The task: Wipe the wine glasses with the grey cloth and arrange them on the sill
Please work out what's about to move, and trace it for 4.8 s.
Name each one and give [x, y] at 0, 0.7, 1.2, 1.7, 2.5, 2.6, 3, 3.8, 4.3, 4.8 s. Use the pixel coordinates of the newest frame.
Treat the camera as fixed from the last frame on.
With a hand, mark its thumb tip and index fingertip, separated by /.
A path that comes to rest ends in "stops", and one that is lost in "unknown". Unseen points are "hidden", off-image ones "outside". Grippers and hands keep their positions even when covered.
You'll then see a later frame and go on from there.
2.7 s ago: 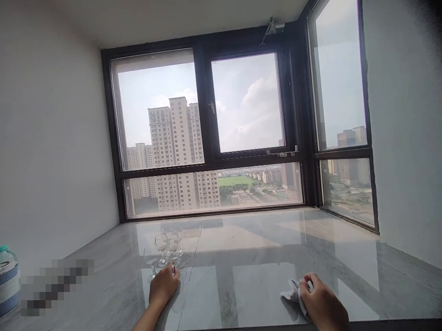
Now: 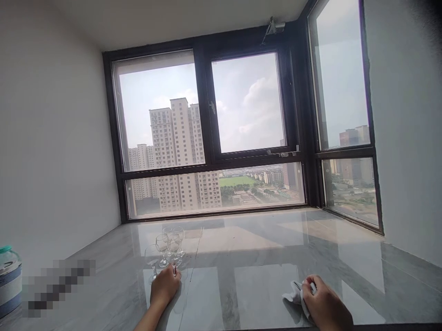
clear wine glass: [174, 255] [174, 255] [174, 254] [174, 255] [208, 275] stops
left hand: [176, 269]/[176, 272] [177, 269]/[176, 271] [177, 269]/[176, 272] [178, 271]/[175, 276] [212, 289]/[210, 282] stops

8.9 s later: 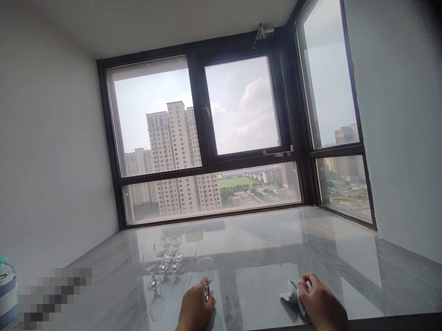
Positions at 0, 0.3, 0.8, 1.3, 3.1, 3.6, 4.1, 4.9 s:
grey cloth: [292, 294] [292, 294] [292, 294] [292, 295] hidden [202, 252] [193, 261] [197, 259]
left hand: [209, 292]/[209, 286] [209, 292]/[209, 287] [210, 292]/[209, 285] [210, 291]/[209, 284] [209, 294]/[208, 286] [210, 297]/[209, 291] [211, 295]/[212, 301] [209, 298]/[210, 297]

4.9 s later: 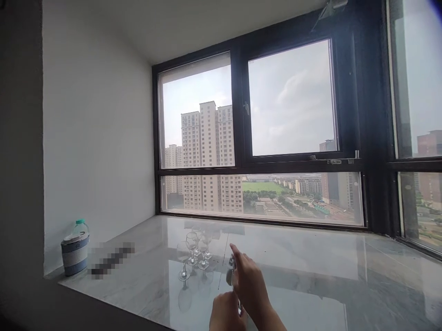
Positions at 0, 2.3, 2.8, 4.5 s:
grey cloth: [233, 264] [233, 269] [248, 273] [289, 304]
left hand: [241, 309]/[241, 308] [246, 298]/[241, 291] [234, 304]/[237, 299] unknown
right hand: [244, 271]/[231, 245] [238, 268]/[236, 256] [256, 274]/[254, 267] [297, 307]/[293, 293]

